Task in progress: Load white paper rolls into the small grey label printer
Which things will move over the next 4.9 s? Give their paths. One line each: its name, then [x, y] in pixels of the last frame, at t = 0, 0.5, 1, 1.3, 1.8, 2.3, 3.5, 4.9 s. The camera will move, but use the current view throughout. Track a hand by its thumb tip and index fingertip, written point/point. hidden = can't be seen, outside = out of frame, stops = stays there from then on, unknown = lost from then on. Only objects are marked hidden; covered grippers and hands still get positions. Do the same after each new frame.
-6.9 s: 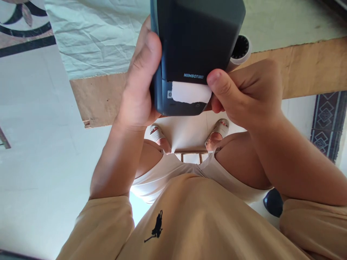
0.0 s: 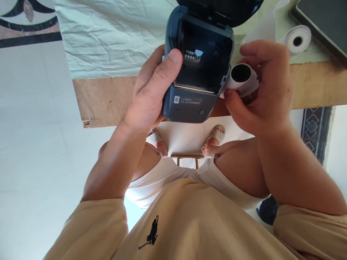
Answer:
small grey label printer: hidden hidden hidden [188, 67] [196, 66] [200, 66] [197, 68] [198, 69]
white paper roll with wide black core: [240, 79] [222, 74] [200, 67] [194, 78] [198, 77] [201, 101] [193, 102] [193, 101]

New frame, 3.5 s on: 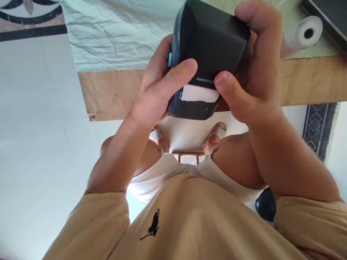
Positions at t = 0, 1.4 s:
left hand: [122, 20]/[197, 59] [187, 54]/[204, 56]
right hand: [216, 89]/[238, 14] [217, 82]/[229, 19]

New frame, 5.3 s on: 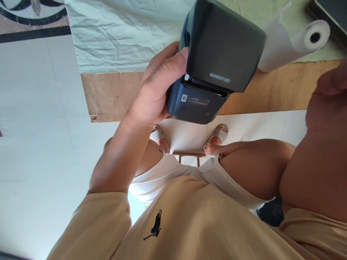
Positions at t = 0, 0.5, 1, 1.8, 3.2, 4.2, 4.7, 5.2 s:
white paper roll with narrow core: [301, 42] [301, 42] [310, 42] [259, 75] hidden [214, 60] [218, 71] [214, 102]
left hand: [196, 31]/[188, 72] [188, 43]/[190, 71] [189, 12]/[193, 72] [188, 12]/[196, 67] [196, 36]/[191, 67] [195, 52]/[196, 68] [193, 99]/[202, 10] [205, 83]/[202, 6]

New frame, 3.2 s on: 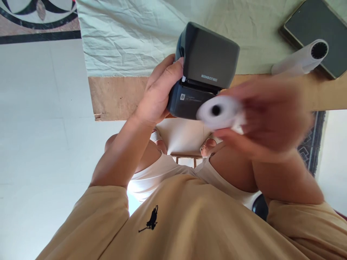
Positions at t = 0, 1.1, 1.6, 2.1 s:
white paper roll with narrow core: hidden [198, 73] [203, 79] [201, 102]
left hand: [188, 53]/[185, 75] [187, 65]/[189, 76] [187, 100]/[192, 34] [195, 88]/[192, 32]

